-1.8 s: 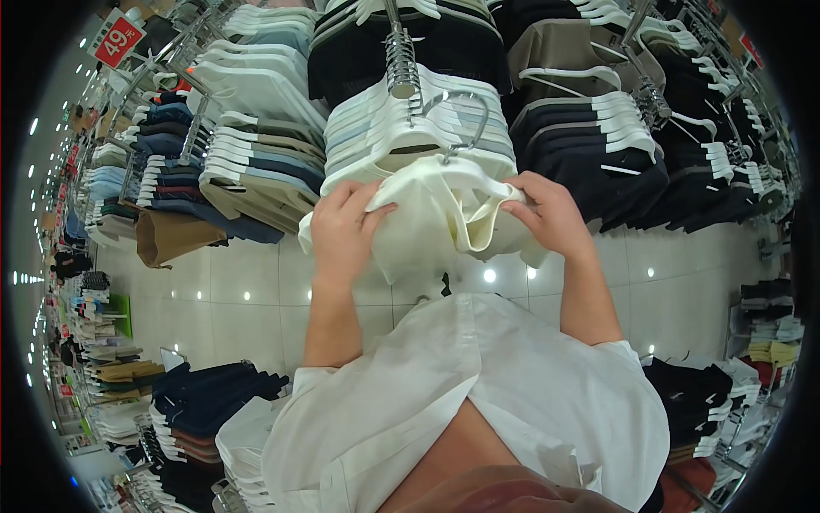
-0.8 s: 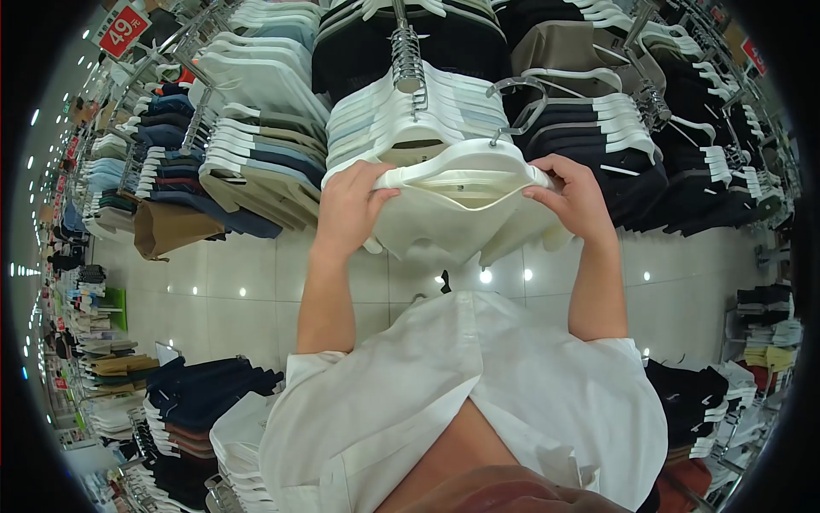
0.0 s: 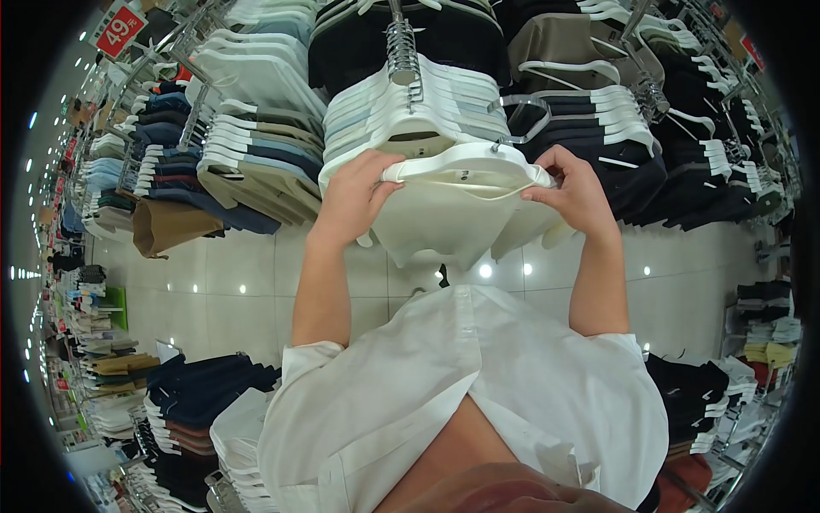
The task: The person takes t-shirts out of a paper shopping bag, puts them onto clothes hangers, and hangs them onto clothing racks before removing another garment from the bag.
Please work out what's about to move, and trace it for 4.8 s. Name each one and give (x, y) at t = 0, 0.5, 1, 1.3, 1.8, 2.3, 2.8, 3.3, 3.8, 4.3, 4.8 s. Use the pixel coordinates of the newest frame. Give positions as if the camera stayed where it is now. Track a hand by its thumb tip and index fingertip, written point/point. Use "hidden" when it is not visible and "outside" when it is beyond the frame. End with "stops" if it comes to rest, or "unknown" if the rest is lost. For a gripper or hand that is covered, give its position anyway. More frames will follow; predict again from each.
cream t-shirt: (455, 221) (458, 218) (446, 200) (434, 180) (423, 149) (386, 136) (337, 154) (352, 172) (370, 220) (439, 257) (475, 233)
white plastic hanger: (466, 156) (463, 140) (448, 85) (428, 50) (419, 5) (193, 56) (151, 126) (220, 88) (339, 123) (432, 181) (521, 139)
left hand: (396, 185)/(400, 160) (381, 180)/(386, 155) (363, 139)/(368, 115) (346, 112)/(348, 90) (265, 127)/(234, 117) (373, 214)/(354, 199) (449, 244)/(423, 209) (383, 236)/(380, 232) (359, 210)/(377, 194) (460, 188)/(477, 172) (518, 219)/(517, 202)
right hand: (524, 196)/(538, 173) (542, 188)/(542, 167) (540, 154)/(547, 132) (543, 121)/(548, 108) (551, 76)/(554, 67) (418, 9)/(453, 1) (266, 69)/(328, 39) (385, 78)/(405, 61) (482, 167)/(479, 163) (528, 215)/(524, 213) (590, 200)/(580, 197)

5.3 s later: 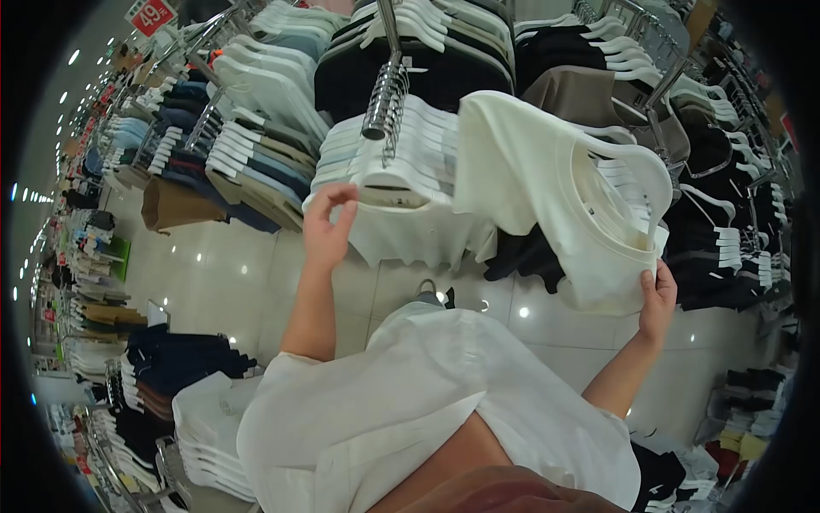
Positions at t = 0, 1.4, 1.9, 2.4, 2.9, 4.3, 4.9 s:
cream t-shirt: (551, 205) (486, 119) (465, 106) (446, 102) (448, 111) (475, 115) (475, 115)
white plastic hanger: (641, 164) (433, 83) (424, 79) (418, 86) (422, 86) (454, 102) (454, 102)
left hand: (353, 206)/(353, 189) (397, 112)/(406, 107) (395, 107)/(404, 102) (390, 102)/(398, 99) (398, 112)/(407, 101) (353, 195)/(355, 200) (573, 271)/(582, 227)
right hand: (642, 270)/(640, 262) (499, 110)/(507, 99) (484, 94)/(488, 82) (472, 106)/(475, 95) (484, 111)/(488, 105) (510, 219)/(511, 220) (612, 307)/(624, 283)

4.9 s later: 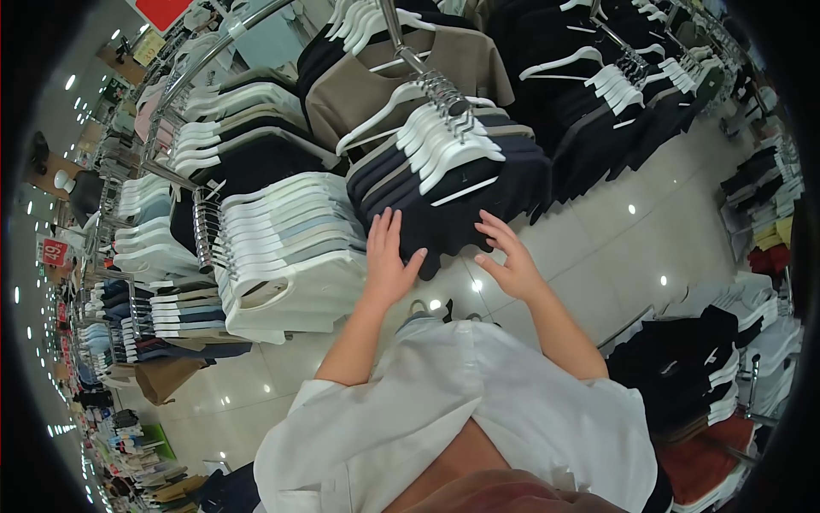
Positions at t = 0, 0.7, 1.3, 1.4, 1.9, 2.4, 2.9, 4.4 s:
left hand: (422, 252)/(398, 212) (430, 207)/(407, 170) (390, 191)/(352, 178) (386, 190)/(346, 187) (384, 189)/(344, 193) (388, 202)/(351, 203) (397, 213)/(368, 211) (307, 420)/(290, 417)
right hand: (478, 259)/(478, 227) (505, 207)/(510, 173) (507, 134)/(517, 117) (508, 131)/(517, 114) (504, 128)/(507, 109) (500, 135)/(499, 120) (500, 132)/(498, 117) (296, 320)/(284, 315)

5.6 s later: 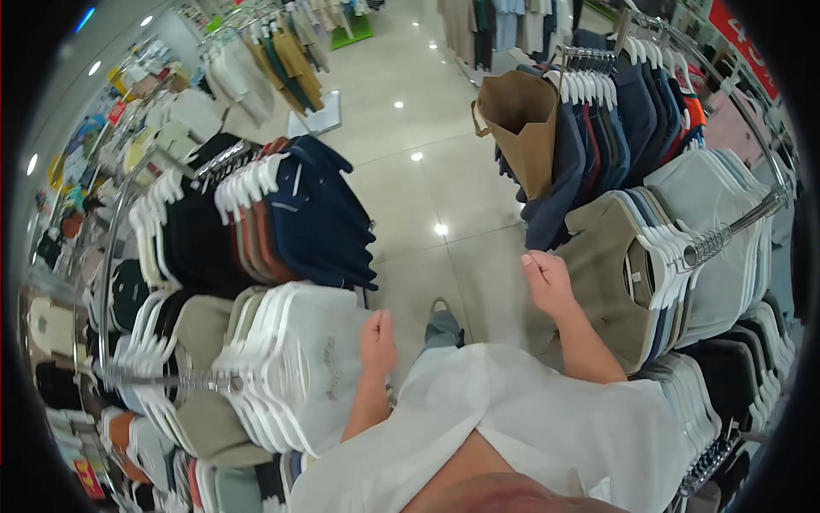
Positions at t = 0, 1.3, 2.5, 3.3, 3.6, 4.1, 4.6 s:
dark navy t-shirt: hidden hidden hidden hidden (512, 130) (517, 44) (537, 71)
left hand: (382, 311)/(389, 325) (487, 80)/(466, 80) (475, 101)/(490, 105) (474, 102)/(492, 107) (476, 104)/(492, 107) (503, 60)/(512, 46) (506, 77)/(526, 78)
right hand: (522, 257)/(531, 270) (525, 93)/(538, 103) (527, 146)/(533, 149) (524, 160)/(534, 164) (520, 128)/(525, 133) (520, 52)/(533, 46) (535, 68)/(554, 70)

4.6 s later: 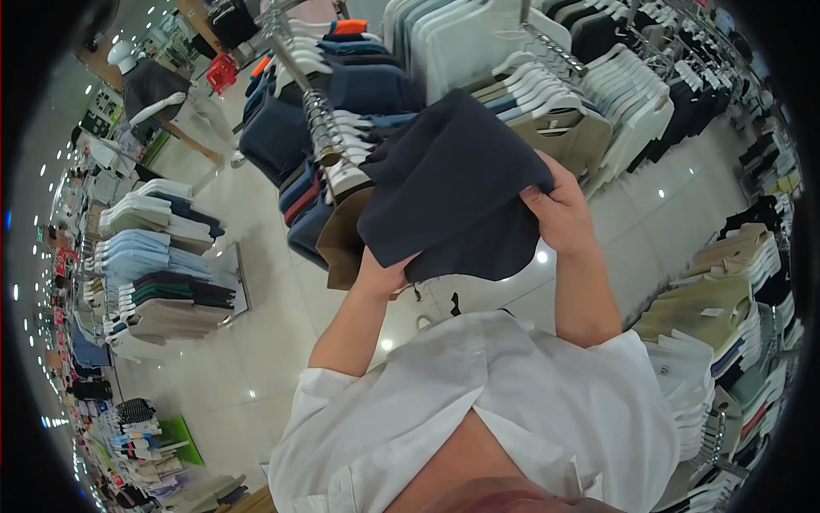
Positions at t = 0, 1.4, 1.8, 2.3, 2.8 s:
dark navy t-shirt: (455, 186) (683, 233) (674, 157) (691, 164) (705, 163)
left hand: (421, 243)/(416, 213) (674, 216)/(674, 207) (677, 162)/(675, 159) (690, 165)/(689, 157) (698, 158)/(700, 166)
right hand: (519, 180)/(502, 154) (706, 235)/(702, 230) (691, 185)/(701, 187) (690, 166)/(701, 169) (702, 159)/(704, 157)

